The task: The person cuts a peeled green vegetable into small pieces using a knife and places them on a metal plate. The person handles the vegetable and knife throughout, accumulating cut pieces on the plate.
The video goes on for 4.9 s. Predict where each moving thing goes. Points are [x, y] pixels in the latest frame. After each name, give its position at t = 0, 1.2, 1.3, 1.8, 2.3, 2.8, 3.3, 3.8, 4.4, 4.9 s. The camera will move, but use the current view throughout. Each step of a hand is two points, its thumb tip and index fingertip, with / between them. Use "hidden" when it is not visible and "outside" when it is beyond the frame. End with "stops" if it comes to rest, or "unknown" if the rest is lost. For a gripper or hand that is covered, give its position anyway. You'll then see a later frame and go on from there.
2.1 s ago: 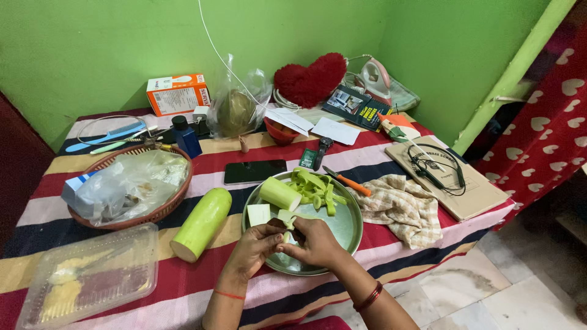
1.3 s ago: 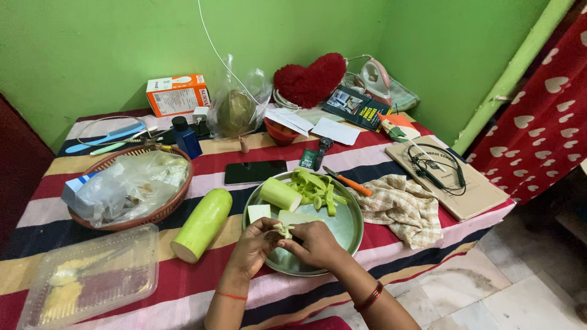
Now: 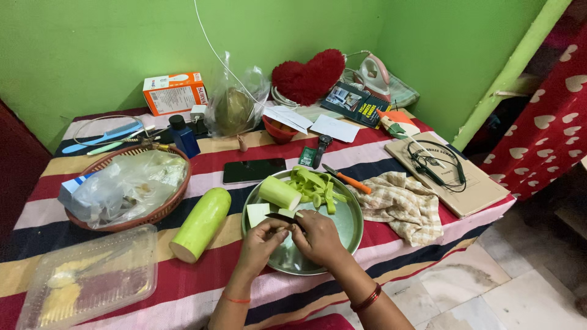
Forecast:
dark-bladed kitchen knife: [288, 219] [293, 218] [294, 215] [321, 201] [335, 205] [312, 219] [309, 219] [295, 221] [307, 216] [310, 217]
long peeled gourd wedge: [290, 213] [290, 213] [290, 213] [305, 219] [295, 213] [285, 222] [285, 220] [283, 216] [284, 219] [286, 220]
left hand: [286, 232]/[290, 226] [288, 240]/[290, 233] [283, 232]/[287, 228] [302, 235]/[304, 209] [279, 207]/[284, 207] [273, 210]/[278, 216] [278, 215]/[284, 219] [271, 212]/[285, 219] stops
right hand: [294, 229]/[295, 222] [297, 221]/[287, 205] [298, 216]/[291, 202] [316, 203]/[313, 191] [328, 206]/[329, 205] [282, 236]/[311, 223] [282, 238]/[310, 225] [281, 232]/[297, 220] [278, 239]/[307, 220] [279, 240]/[308, 219]

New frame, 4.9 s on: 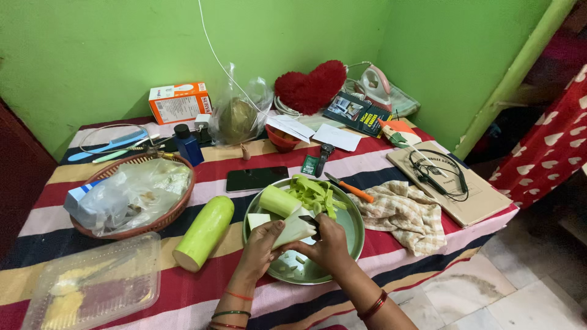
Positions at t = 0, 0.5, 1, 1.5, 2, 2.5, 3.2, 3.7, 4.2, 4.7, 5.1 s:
dark-bladed kitchen knife: [315, 225] [298, 233] [317, 226] [315, 225] [294, 236] [320, 225] [311, 226] [293, 233] [321, 223] [315, 222] [308, 221]
left hand: [278, 222]/[290, 232] [279, 221]/[287, 229] [276, 221]/[290, 229] [278, 221]/[290, 230] [281, 228]/[285, 225] [277, 222]/[288, 228] [276, 220]/[289, 226] [276, 233]/[283, 227] [279, 224]/[291, 230] stops
right hand: [285, 248]/[313, 228] [284, 244]/[296, 231] [285, 247]/[313, 222] [286, 249]/[314, 228] [283, 247]/[291, 234] [287, 250]/[316, 216] [286, 250]/[299, 226] [285, 248]/[291, 236] [287, 253]/[317, 217] [287, 252]/[314, 229] [286, 252]/[309, 228]

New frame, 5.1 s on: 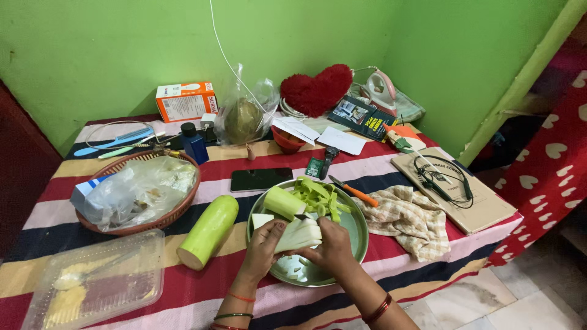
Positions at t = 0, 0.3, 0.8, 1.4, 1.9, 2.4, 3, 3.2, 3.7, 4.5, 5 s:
dark-bladed kitchen knife: [312, 223] [301, 230] [312, 222] [316, 222] [306, 227] [303, 228] [302, 234] [302, 234] [299, 234] [307, 227] [304, 227]
long peeled gourd wedge: [298, 235] [298, 235] [298, 237] [287, 232] [292, 236] [295, 238] [294, 233] [296, 227] [296, 223] [284, 231] [287, 230]
left hand: [279, 224]/[291, 228] [279, 224]/[290, 226] [277, 222]/[289, 223] [297, 237]/[299, 225] [302, 235]/[296, 221] [302, 238]/[296, 223] [298, 236]/[297, 222] [298, 230]/[297, 215] [297, 224]/[298, 211] [285, 234]/[290, 217] [291, 234]/[289, 217]
right hand: [289, 253]/[313, 230] [288, 253]/[297, 234] [290, 258]/[305, 223] [303, 232]/[304, 224] [288, 259]/[307, 236] [286, 257]/[305, 239] [287, 248]/[299, 238] [289, 241]/[299, 238] [290, 239]/[305, 242] [296, 235]/[314, 235] [281, 255]/[307, 234]

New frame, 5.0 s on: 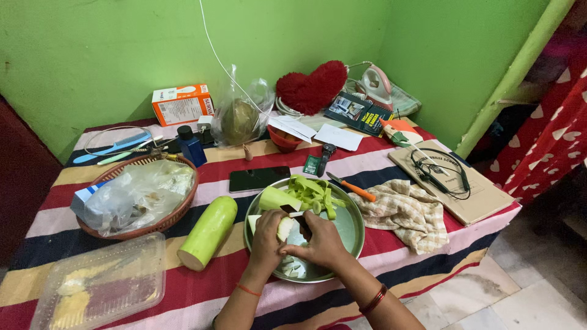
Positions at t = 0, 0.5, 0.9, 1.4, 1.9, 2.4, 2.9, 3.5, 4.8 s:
dark-bladed kitchen knife: [302, 224] [299, 224] [297, 230] [292, 237] [301, 223] [300, 222] [300, 222] [301, 223] [297, 228]
right hand: [280, 253]/[305, 231] [282, 250]/[302, 233] [283, 247]/[297, 234] [283, 243]/[300, 246] [286, 240]/[302, 226] [282, 252]/[306, 231] [286, 246]/[306, 232] [285, 252]/[304, 231] [295, 232]/[301, 247]

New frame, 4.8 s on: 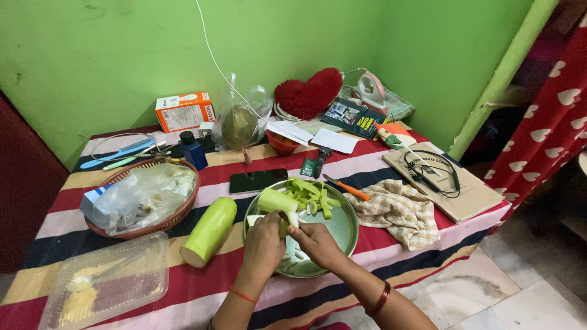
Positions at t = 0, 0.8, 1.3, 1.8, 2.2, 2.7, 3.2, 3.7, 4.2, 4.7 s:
dark-bladed kitchen knife: [292, 225] [309, 248] [304, 219] [305, 205] [306, 201] [309, 198] [308, 203] [307, 205] [303, 216] [295, 220]
long peeled gourd wedge: [284, 225] [290, 238] [287, 229] [284, 220] [282, 218] [272, 214] [270, 213] [271, 213] [264, 209] [253, 208]
pile of green peels: [310, 197] [310, 197] [310, 197] [313, 192] [305, 189] [301, 189] [299, 190] [299, 191] stops
left hand: [281, 229]/[281, 216] [282, 242]/[283, 228] [286, 238]/[284, 214] [279, 231]/[280, 211] [277, 225]/[283, 209] [279, 217]/[273, 203] [278, 218]/[272, 207] [277, 218]/[271, 207] [273, 214]/[272, 203] [265, 211]/[263, 202]
right hand: [289, 227]/[296, 243] [302, 230]/[318, 258] [292, 248]/[309, 236] [288, 222]/[310, 215] [295, 210]/[306, 207] [301, 206]/[309, 204] [305, 210]/[309, 200] [307, 214]/[308, 199] [304, 224]/[304, 218] [292, 239]/[285, 234]

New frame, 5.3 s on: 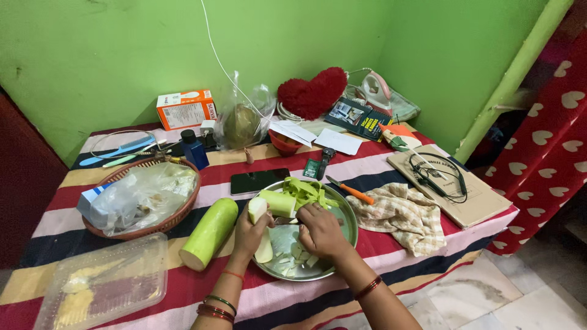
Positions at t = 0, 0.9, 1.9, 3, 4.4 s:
dark-bladed kitchen knife: [293, 221] [304, 212] [298, 223] [298, 229] [298, 219]
long peeled gourd wedge: [258, 210] [275, 219] [287, 229] [282, 224] [285, 229]
left hand: [269, 212]/[268, 204] [279, 227]/[279, 207] [291, 233]/[289, 209] [285, 233]/[283, 212] [291, 237]/[287, 215]
right hand: [302, 228]/[301, 219] [286, 241]/[309, 219] [282, 245]/[302, 228] [288, 248]/[303, 234] [280, 251]/[303, 222]

